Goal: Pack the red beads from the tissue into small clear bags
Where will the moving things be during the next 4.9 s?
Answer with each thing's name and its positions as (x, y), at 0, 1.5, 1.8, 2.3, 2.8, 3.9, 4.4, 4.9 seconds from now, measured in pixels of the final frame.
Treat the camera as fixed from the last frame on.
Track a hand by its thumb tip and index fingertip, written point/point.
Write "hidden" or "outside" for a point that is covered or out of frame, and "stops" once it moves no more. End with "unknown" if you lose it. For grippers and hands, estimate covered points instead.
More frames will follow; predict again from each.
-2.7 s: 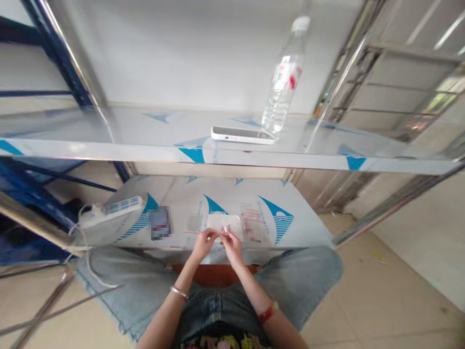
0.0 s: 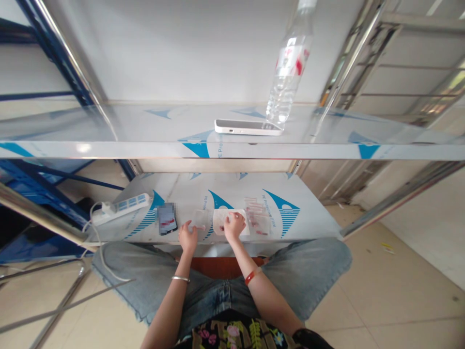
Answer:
small clear zip bag: (258, 224) (258, 222) (261, 220) (228, 228) (223, 238) (230, 253) (230, 249) (230, 246)
red bead piece: (221, 228) (221, 229) (221, 229) (221, 227) (221, 231) (224, 232) (227, 234) (229, 238)
left hand: (193, 226)/(191, 220) (222, 229)/(226, 228) (224, 229)/(226, 227) (224, 224)/(227, 227) (225, 228)/(219, 238) (228, 238)/(224, 237) (232, 234)/(227, 244) (235, 238)/(232, 242)
right hand: (230, 218)/(229, 213) (260, 224)/(264, 221) (266, 220)/(269, 216) (227, 225)/(229, 225) (227, 230)/(225, 231) (226, 249)/(227, 251) (230, 239)/(228, 241) (231, 238)/(230, 237)

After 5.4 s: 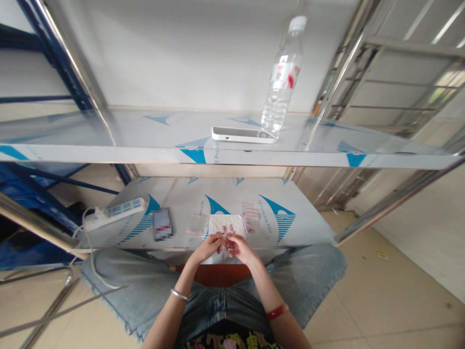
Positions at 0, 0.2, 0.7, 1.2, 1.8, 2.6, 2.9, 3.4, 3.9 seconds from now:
small clear zip bag: (225, 248) (225, 248) (226, 250) (223, 216) (215, 230) (220, 223) (220, 222) (222, 224) (224, 224)
red bead piece: (225, 246) (226, 248) (226, 250) (224, 212) hidden hidden hidden hidden hidden
left hand: (227, 238)/(225, 248) (229, 240)/(226, 249) (228, 242)/(226, 249) (225, 208)/(223, 215) (222, 222)/(221, 228) (220, 212)/(221, 219) (222, 215)/(221, 220) (220, 219)/(220, 224) (222, 218)/(223, 221)
right hand: (228, 236)/(226, 239) (226, 234)/(224, 238) (225, 236)/(222, 240) (222, 203)/(221, 209) (216, 217)/(217, 222) (223, 211)/(223, 216) (225, 213)/(226, 219) (224, 217)/(226, 223) (225, 216)/(224, 222)

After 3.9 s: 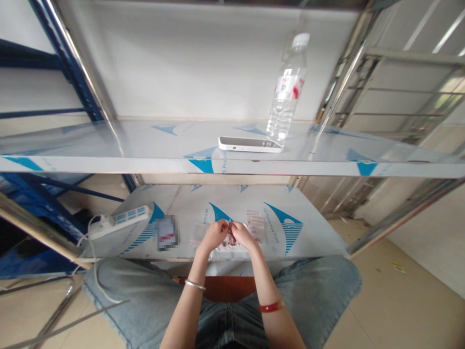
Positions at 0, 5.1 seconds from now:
left hand: (227, 228)/(228, 231) (213, 232)/(217, 232)

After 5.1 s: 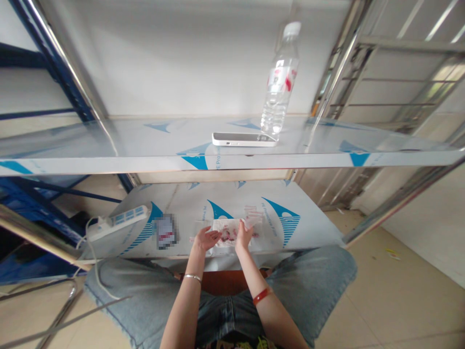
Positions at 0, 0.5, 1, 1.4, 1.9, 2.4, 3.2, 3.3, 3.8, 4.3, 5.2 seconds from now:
left hand: (212, 228)/(217, 229) (211, 227)/(217, 229) (213, 225)/(218, 224) (221, 222)/(224, 223) stops

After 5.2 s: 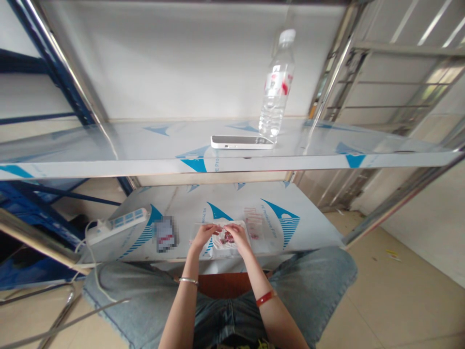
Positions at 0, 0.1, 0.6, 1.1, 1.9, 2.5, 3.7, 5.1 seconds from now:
small clear zip bag: (222, 232) (222, 232) (220, 233) (220, 233) (218, 237) (203, 232) (199, 237) hidden
small clear zip bag: hidden hidden hidden hidden hidden (254, 230) (254, 231) (218, 232)
right hand: (225, 227)/(225, 228) (224, 227)/(224, 229) (222, 229)/(222, 232) (222, 231)/(224, 236) (217, 234)/(222, 239) (208, 242)/(209, 230) (251, 235)/(257, 230) (219, 229)/(215, 227)

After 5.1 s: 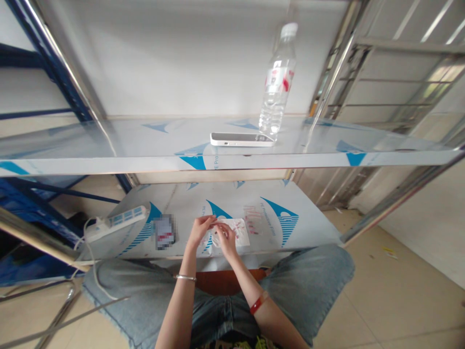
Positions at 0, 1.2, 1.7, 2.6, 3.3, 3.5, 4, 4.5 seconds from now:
left hand: (215, 217)/(218, 218) (219, 221)/(222, 221) (219, 222)/(222, 224) (219, 223)/(221, 225) (217, 220)/(218, 218) (216, 222)/(220, 221) (219, 225)/(222, 217) (222, 228)/(228, 225)
right hand: (218, 227)/(214, 225) (220, 223)/(217, 225) (222, 223)/(220, 224) (222, 224)/(222, 228) (223, 225)/(221, 229) (224, 225)/(223, 229) (224, 221)/(225, 222) (226, 220)/(225, 225)

